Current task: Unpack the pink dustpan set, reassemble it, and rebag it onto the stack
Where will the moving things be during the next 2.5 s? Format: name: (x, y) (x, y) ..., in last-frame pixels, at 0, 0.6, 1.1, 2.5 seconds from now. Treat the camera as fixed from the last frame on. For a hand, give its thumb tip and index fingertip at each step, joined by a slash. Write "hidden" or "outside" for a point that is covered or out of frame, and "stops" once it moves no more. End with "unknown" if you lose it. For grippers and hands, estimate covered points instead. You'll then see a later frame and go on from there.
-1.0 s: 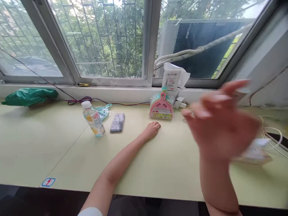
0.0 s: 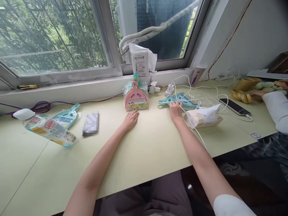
pink dustpan set in clear bag: (136, 99) (138, 92) (137, 95) (137, 96)
left hand: (137, 117)/(139, 114) (141, 108)/(142, 103) (140, 109)/(141, 106) (134, 107)/(135, 105)
right hand: (171, 106)/(168, 104) (168, 106)/(165, 105) (167, 108)/(164, 104) (146, 105)/(145, 106)

